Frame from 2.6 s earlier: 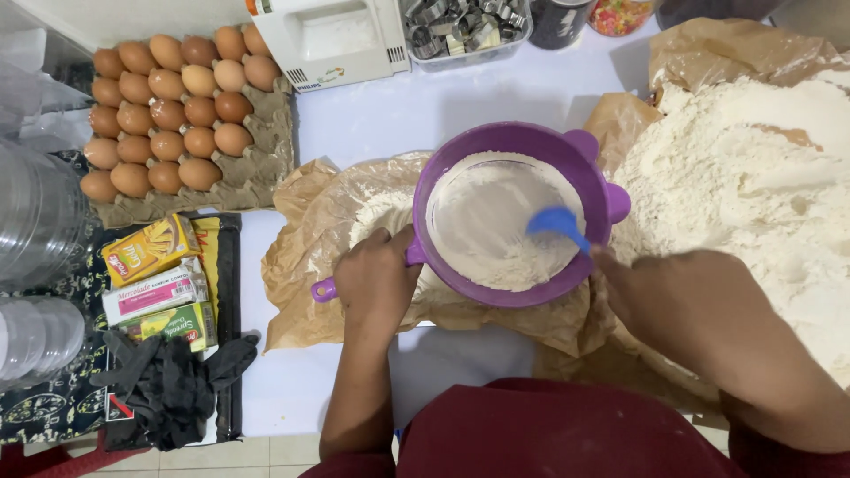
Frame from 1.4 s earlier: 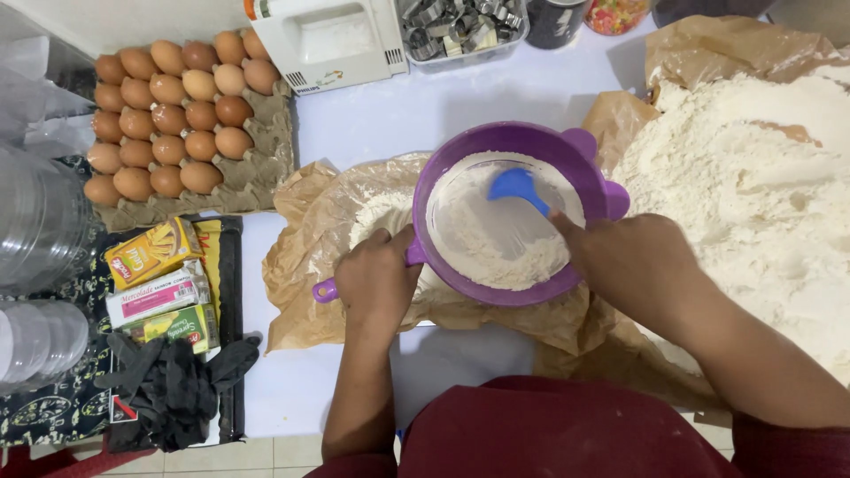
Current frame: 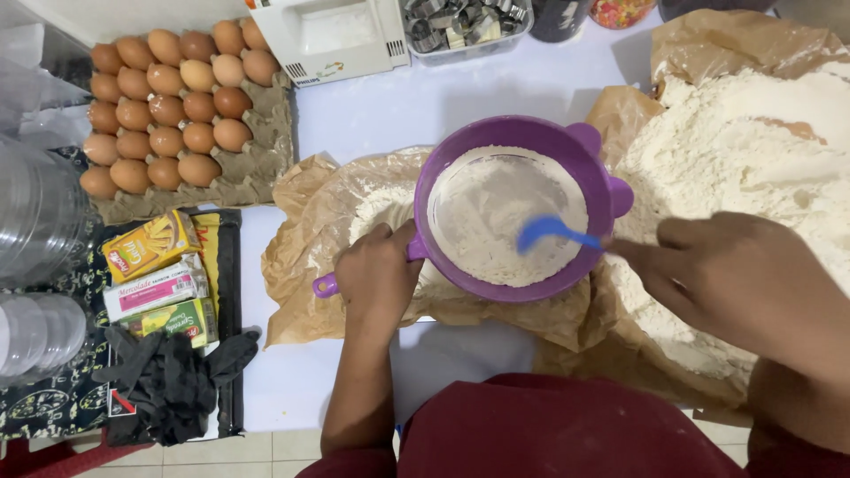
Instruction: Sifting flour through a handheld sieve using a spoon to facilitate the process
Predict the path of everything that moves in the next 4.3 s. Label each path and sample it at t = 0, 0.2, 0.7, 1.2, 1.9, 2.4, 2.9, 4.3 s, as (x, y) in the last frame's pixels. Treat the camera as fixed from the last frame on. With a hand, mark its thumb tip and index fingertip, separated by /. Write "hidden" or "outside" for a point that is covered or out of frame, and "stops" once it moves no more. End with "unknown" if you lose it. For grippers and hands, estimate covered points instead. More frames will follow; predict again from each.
blue plastic spoon: (560, 231) (551, 260) (489, 186) (555, 233) (542, 235) (521, 178) (582, 213) (530, 217)
right hand: (645, 265)/(604, 241) (619, 293)/(588, 270) (551, 233)/(526, 212) (651, 275)/(607, 242) (629, 282)/(580, 246) (584, 246)/(552, 200) (644, 278)/(607, 231) (599, 318)/(552, 233)

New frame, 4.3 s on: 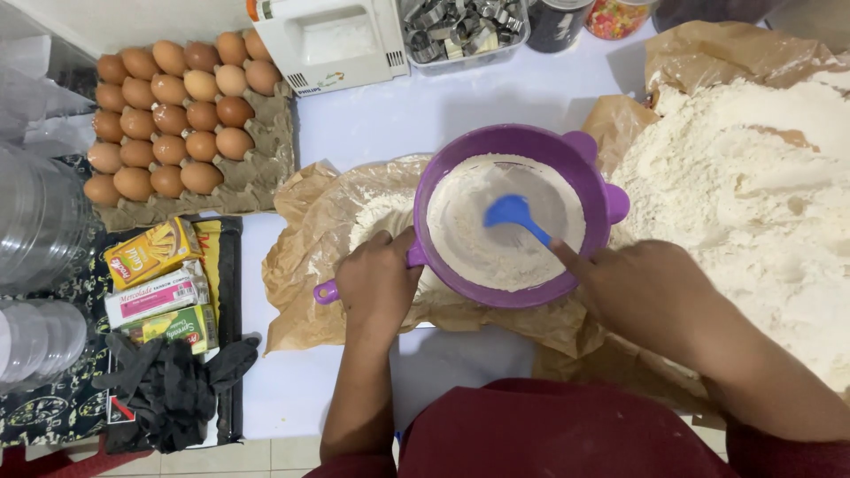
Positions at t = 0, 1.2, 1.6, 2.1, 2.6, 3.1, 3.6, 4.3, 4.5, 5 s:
blue plastic spoon: (527, 222) (529, 258) (496, 257) (471, 219) (477, 243) (536, 236) (555, 226) (549, 215) (518, 190) (552, 206)
right hand: (596, 322)/(549, 238) (609, 324)/(557, 265) (588, 310)/(551, 277) (543, 273)/(512, 243) (594, 250)/(511, 236) (609, 322)/(546, 248) (618, 295)/(573, 235) (632, 268)/(576, 226) (606, 246)/(547, 204) (625, 241)/(580, 215)

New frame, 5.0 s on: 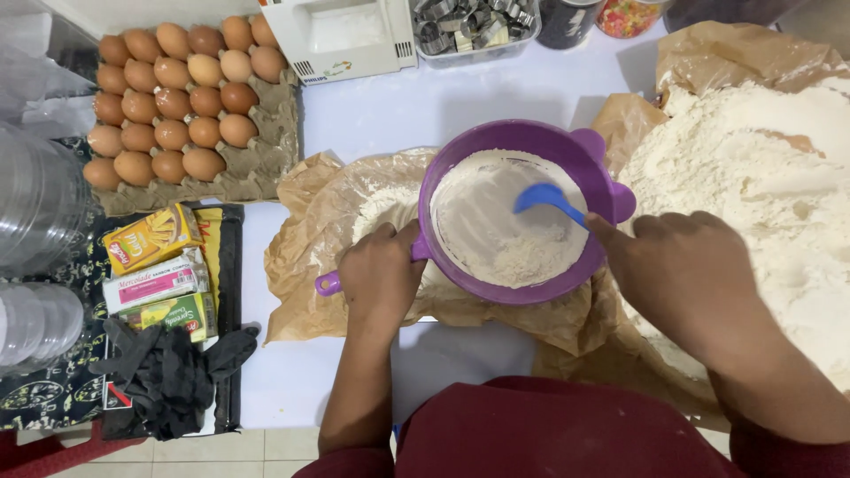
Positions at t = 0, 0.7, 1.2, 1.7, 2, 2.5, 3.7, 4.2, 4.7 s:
blue plastic spoon: (560, 203) (551, 185) (571, 226) (561, 233) (525, 203) (580, 241) (589, 228) (542, 181) (584, 225)
right hand: (633, 240)/(588, 213) (616, 227)/(573, 191) (628, 266)/(588, 235) (639, 285)/(584, 244) (601, 263)/(549, 220) (638, 300)/(602, 242) (666, 260)/(644, 236) (601, 222)/(581, 190) (649, 265)/(632, 244)

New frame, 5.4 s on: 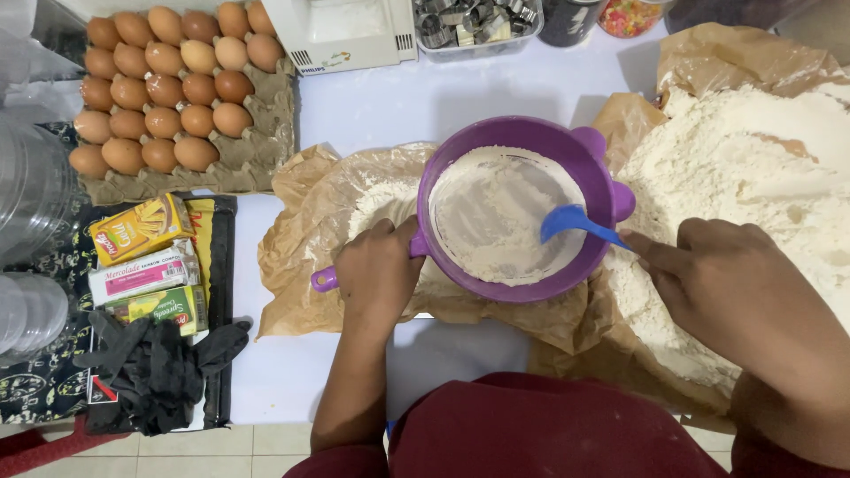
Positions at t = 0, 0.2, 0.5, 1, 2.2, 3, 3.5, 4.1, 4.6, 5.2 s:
blue plastic spoon: (586, 224) (560, 183) (575, 196) (559, 166) (546, 220) (534, 216) (556, 250) (496, 228) (546, 161) (478, 214)
right hand: (652, 267)/(624, 233) (621, 224)/(600, 194) (630, 236)/(615, 210) (618, 210)/(596, 179) (609, 257)/(574, 227) (607, 257)/(568, 223) (637, 282)/(603, 255) (583, 276)/(532, 238) (593, 232)/(587, 170) (561, 279)/(523, 229)

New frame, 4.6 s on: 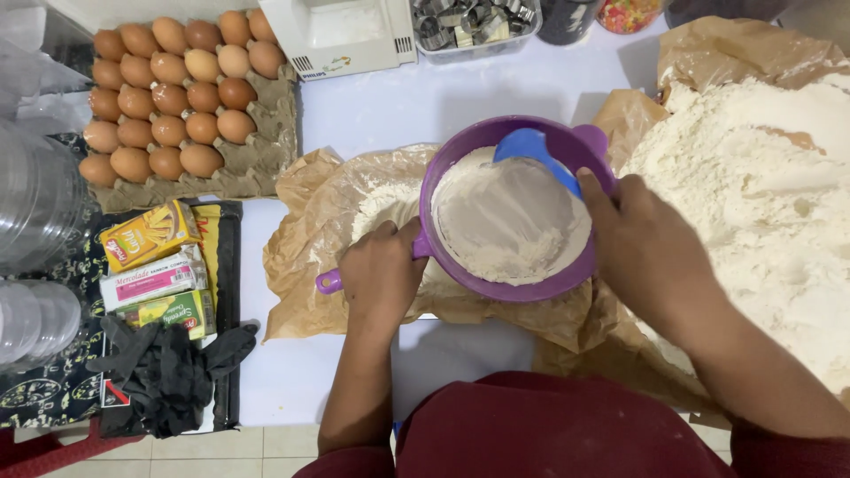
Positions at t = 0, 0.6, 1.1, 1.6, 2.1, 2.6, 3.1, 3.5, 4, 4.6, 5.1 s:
blue plastic spoon: (547, 159) (480, 213) (480, 215) (510, 197) (562, 192) (578, 184) (513, 193) (597, 230) (554, 213) (539, 173) (598, 222)
right hand: (595, 229)/(589, 167) (565, 276)/(525, 227) (557, 217)/(519, 194) (589, 235)/(552, 186) (618, 256)/(596, 194) (625, 254)/(610, 203) (601, 252)/(554, 205) (682, 274)/(639, 224) (643, 264)/(596, 212) (601, 228)/(574, 179) (680, 280)/(649, 226)

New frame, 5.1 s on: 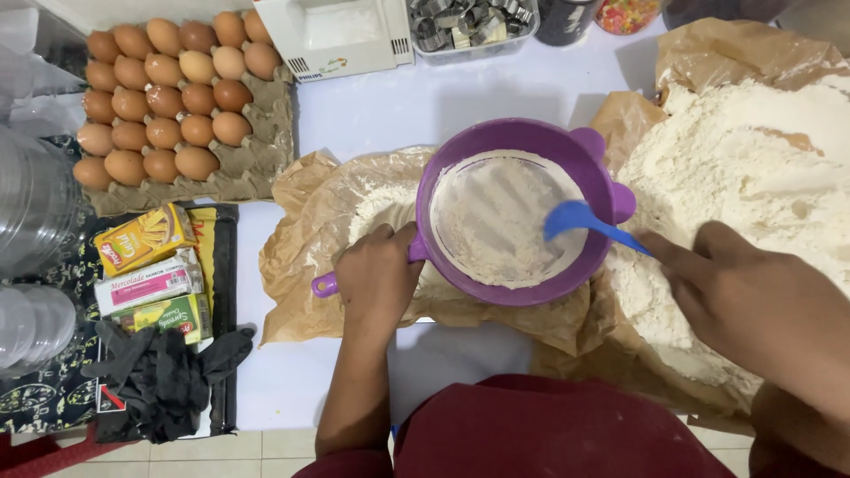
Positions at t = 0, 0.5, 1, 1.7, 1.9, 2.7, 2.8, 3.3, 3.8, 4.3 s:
blue plastic spoon: (594, 224) (529, 164) (609, 229) (563, 197) (591, 225) (567, 215) (586, 225) (526, 171) (585, 232) (515, 186)
right hand: (677, 283)/(645, 229) (588, 214)/(566, 173) (687, 275)/(654, 229) (624, 252)/(604, 205) (671, 287)/(641, 235) (636, 278)/(601, 225) (669, 291)/(627, 237) (585, 230)/(560, 189) (666, 291)/(625, 247) (578, 245)/(551, 204)

